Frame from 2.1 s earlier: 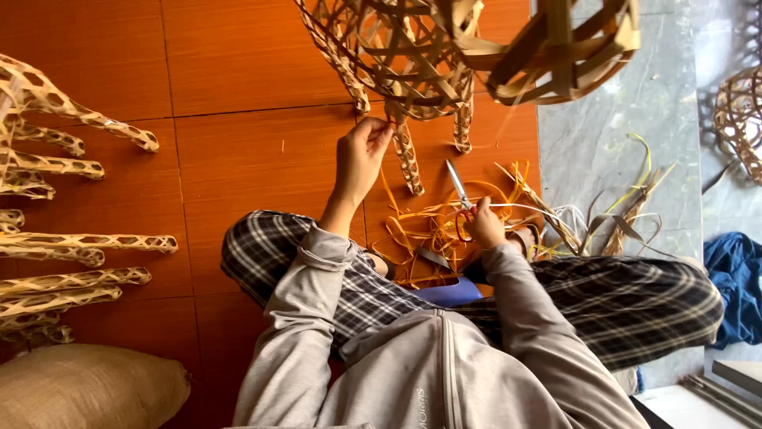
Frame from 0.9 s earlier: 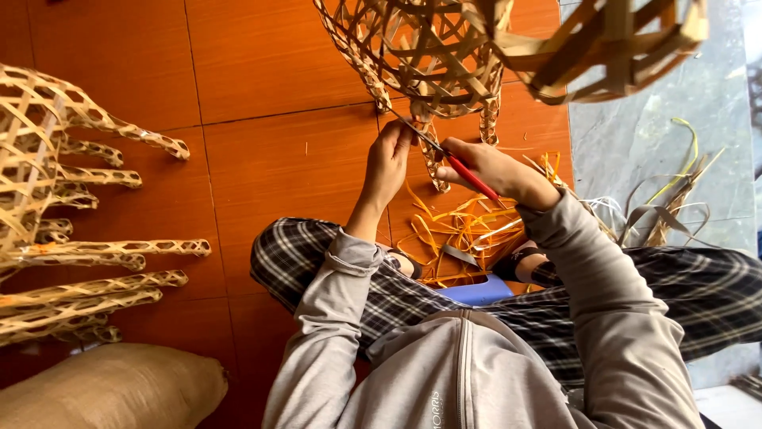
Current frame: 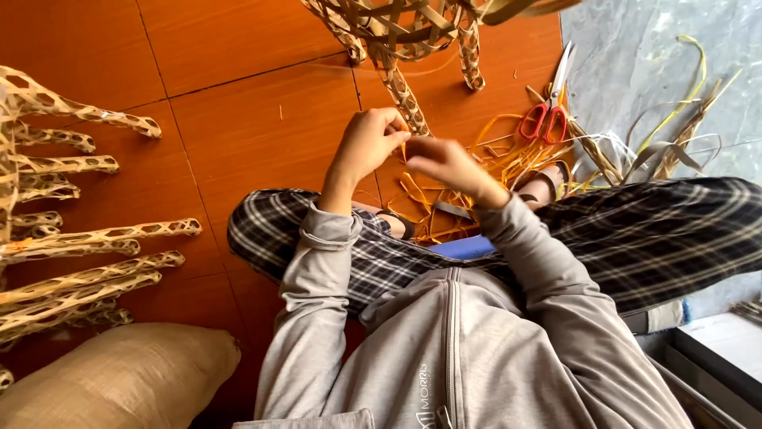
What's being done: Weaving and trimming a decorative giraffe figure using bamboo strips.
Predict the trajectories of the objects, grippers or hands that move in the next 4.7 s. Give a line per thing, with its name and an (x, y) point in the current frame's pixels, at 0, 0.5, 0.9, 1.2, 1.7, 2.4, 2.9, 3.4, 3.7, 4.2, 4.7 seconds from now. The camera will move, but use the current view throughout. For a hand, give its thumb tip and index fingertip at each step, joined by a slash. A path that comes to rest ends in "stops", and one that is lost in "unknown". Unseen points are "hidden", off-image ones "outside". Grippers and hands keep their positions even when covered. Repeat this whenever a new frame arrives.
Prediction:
woven bamboo giraffe figure: (411, 21) (402, 5) outside outside outside outside (397, 24) outside outside outside outside
orange tying strip: (405, 155) hidden hidden hidden hidden hidden hidden (421, 75) (428, 25) (397, 39) (387, 42)
left hand: (409, 135)/(405, 133) (376, 42)/outside (402, 58)/(354, 38) (384, 63)/(366, 55) (390, 43)/(367, 6) (387, 33)/(380, 27) (384, 20)/(394, 13) (386, 24)/outside (391, 26)/outside (389, 30)/outside (363, 19)/(360, 41)
right hand: (409, 159)/(405, 143) (407, 125)/(422, 97) (411, 116)/(421, 110) (411, 116)/(419, 112) (411, 116)/(420, 113) (414, 121)/(422, 111) (416, 130)/(420, 107) (448, 81)/(436, 72) (439, 42)/(442, 42) (398, 30)/(378, 32) (402, 36)/(380, 29)

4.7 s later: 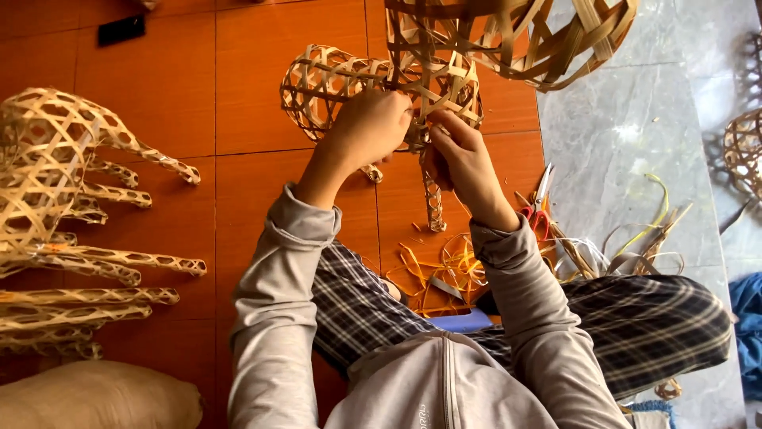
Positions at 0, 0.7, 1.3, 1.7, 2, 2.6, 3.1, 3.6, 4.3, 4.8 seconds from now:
orange tying strip: (421, 129) (408, 133) (431, 146) (427, 134) (424, 148) (418, 135) (405, 155) (421, 154) (428, 136) (438, 147)
left hand: (405, 111)/(400, 125) (393, 152)/(390, 148) (420, 136)/(419, 126) (423, 154)/(418, 146) (423, 158)/(411, 153) (418, 149)/(419, 140) (395, 132)/(387, 137) (428, 148)/(415, 150) (418, 113)/(419, 109) (424, 142)/(427, 131)
right hand: (434, 126)/(418, 119) (427, 134)/(416, 126) (437, 180)/(449, 138) (441, 148)/(433, 124) (431, 160)/(425, 150) (431, 145)/(424, 128) (448, 136)/(454, 138) (450, 134)/(452, 137) (435, 130)/(435, 110) (472, 135)/(462, 113)

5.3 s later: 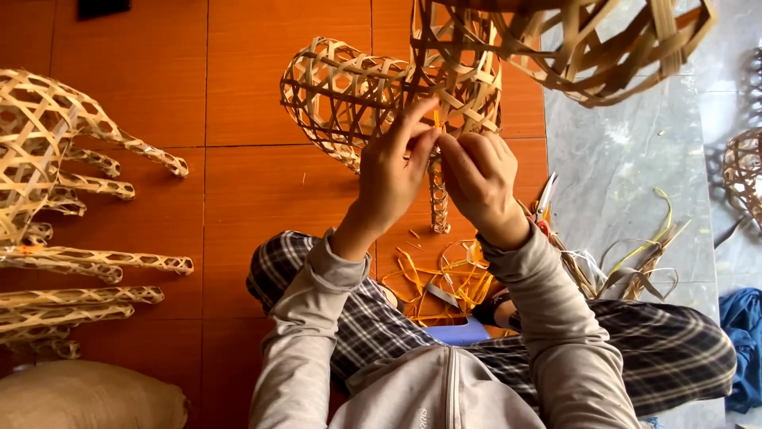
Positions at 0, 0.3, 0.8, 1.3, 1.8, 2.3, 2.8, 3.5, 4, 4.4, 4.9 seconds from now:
woven bamboo giraffe figure: (448, 74) (451, 74) (453, 76) (451, 96) (446, 109) (449, 74) (438, 71) (443, 74) (451, 80) (461, 104) (445, 109)
red-handled scissors: (541, 212) (541, 212) (541, 212) (541, 212) (541, 212) (552, 205) (579, 172) (397, 161) (504, 214) (508, 211) (521, 203)
orange tying strip: (437, 129) (441, 131) (440, 148) (450, 146) (429, 146) (423, 147) (414, 146) (415, 166) hidden hidden hidden
left hand: (435, 133)/(432, 99) (435, 141)/(428, 114) (430, 150)/(429, 132) (429, 148)/(426, 150) (438, 145)/(428, 148) (425, 154)/(418, 152) (413, 153)/(408, 146) (421, 152)/(415, 150) (438, 150)/(394, 108) (396, 136)/(391, 93) (372, 125)/(377, 87)
right hand: (442, 150)/(442, 133) (439, 157)/(438, 132) (448, 146)/(444, 136) (466, 158)/(465, 158) (476, 191)/(470, 200) (525, 220)/(543, 211) (563, 176)/(563, 178) (461, 201)/(437, 187) (492, 216)/(501, 218) (508, 176)/(511, 121) (467, 183)/(449, 172)

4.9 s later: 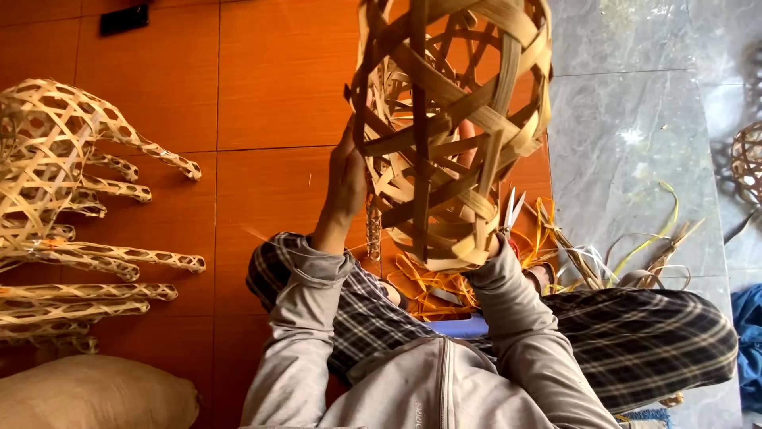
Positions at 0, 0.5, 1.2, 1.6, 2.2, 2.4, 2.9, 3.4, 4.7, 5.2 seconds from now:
woven bamboo giraffe figure: (435, 119) (424, 120) (438, 116) (425, 127) (440, 118) (430, 134) (442, 148) (441, 143) (406, 95) (435, 106)
left hand: (361, 137)/(366, 101) (370, 152)/(385, 153) (372, 132)/(378, 110) (377, 138)/(396, 130) (394, 209)/(386, 158) (395, 203)/(394, 180) (391, 168)/(396, 158) (388, 162)/(395, 155) (407, 168)/(397, 137) (389, 159)/(367, 108)
right hand: (459, 190)/(443, 179) (463, 196)/(451, 203) (444, 146)/(428, 129) (478, 170)/(464, 154) (477, 191)/(465, 174) (455, 207)/(450, 195) (465, 188)/(463, 161) (469, 183)/(459, 168) (483, 36)/outside unknown

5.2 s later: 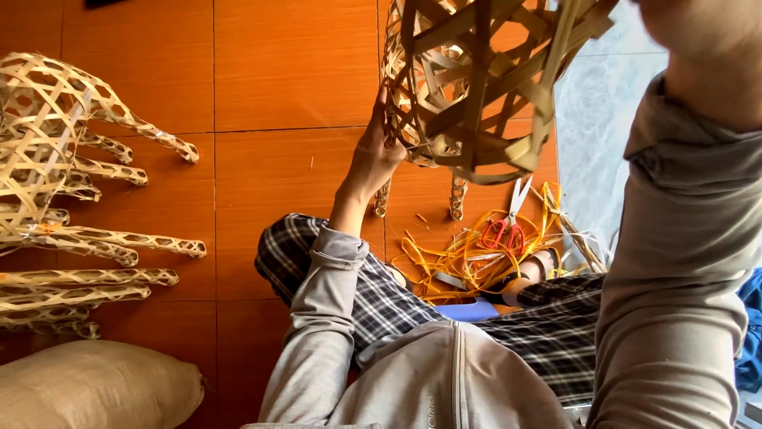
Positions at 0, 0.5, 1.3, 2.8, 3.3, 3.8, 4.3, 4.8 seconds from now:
woven bamboo giraffe figure: (452, 83) (451, 83) (445, 88) (408, 93) (401, 96) (352, 95) (266, 106) (319, 126)
red-handled scissors: (510, 219) (510, 219) (510, 219) (510, 219) (510, 219) (513, 218) (531, 195) (515, 172)
left hand: (402, 138)/(381, 84) (405, 140)/(381, 82) (402, 141)/(378, 93) (393, 153)/(417, 141) (374, 133)/(401, 127) (334, 132)/(361, 128) (300, 139)/(329, 136) (307, 148)/(327, 135)

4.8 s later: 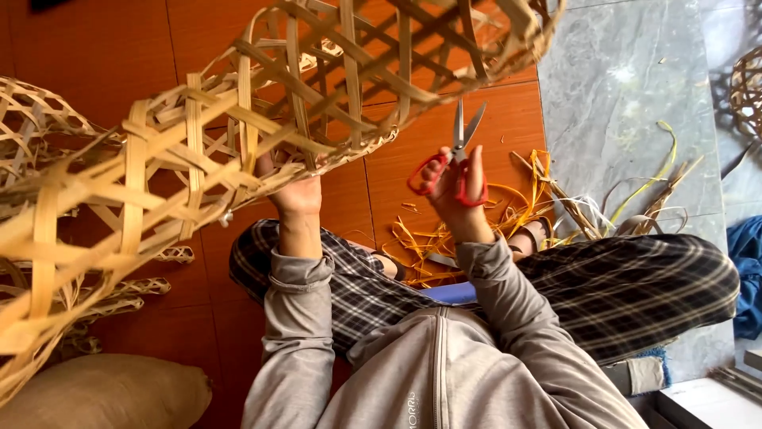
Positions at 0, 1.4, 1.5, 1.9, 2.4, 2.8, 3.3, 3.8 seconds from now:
woven bamboo giraffe figure: (268, 119) (278, 115) (299, 118) (325, 133) (371, 158) (374, 155) (360, 158) (363, 152)
red-handled scissors: (458, 155) (363, 181) (321, 198) (305, 212) (410, 161) (451, 145) (450, 148) (438, 150)
left hand: (259, 145)/(279, 128) (292, 155)/(298, 138) (304, 169)/(298, 159) (291, 165)/(287, 153) (282, 170)/(287, 154) (282, 197)/(294, 182) (286, 224)/(300, 205) (343, 148)/(351, 128)
right hand: (479, 147)/(443, 153) (408, 191)/(404, 188) (405, 203)/(397, 200) (389, 219)/(385, 213) (408, 194)/(396, 185) (401, 196)/(396, 181) (406, 202)/(396, 178) (409, 198)/(399, 163)

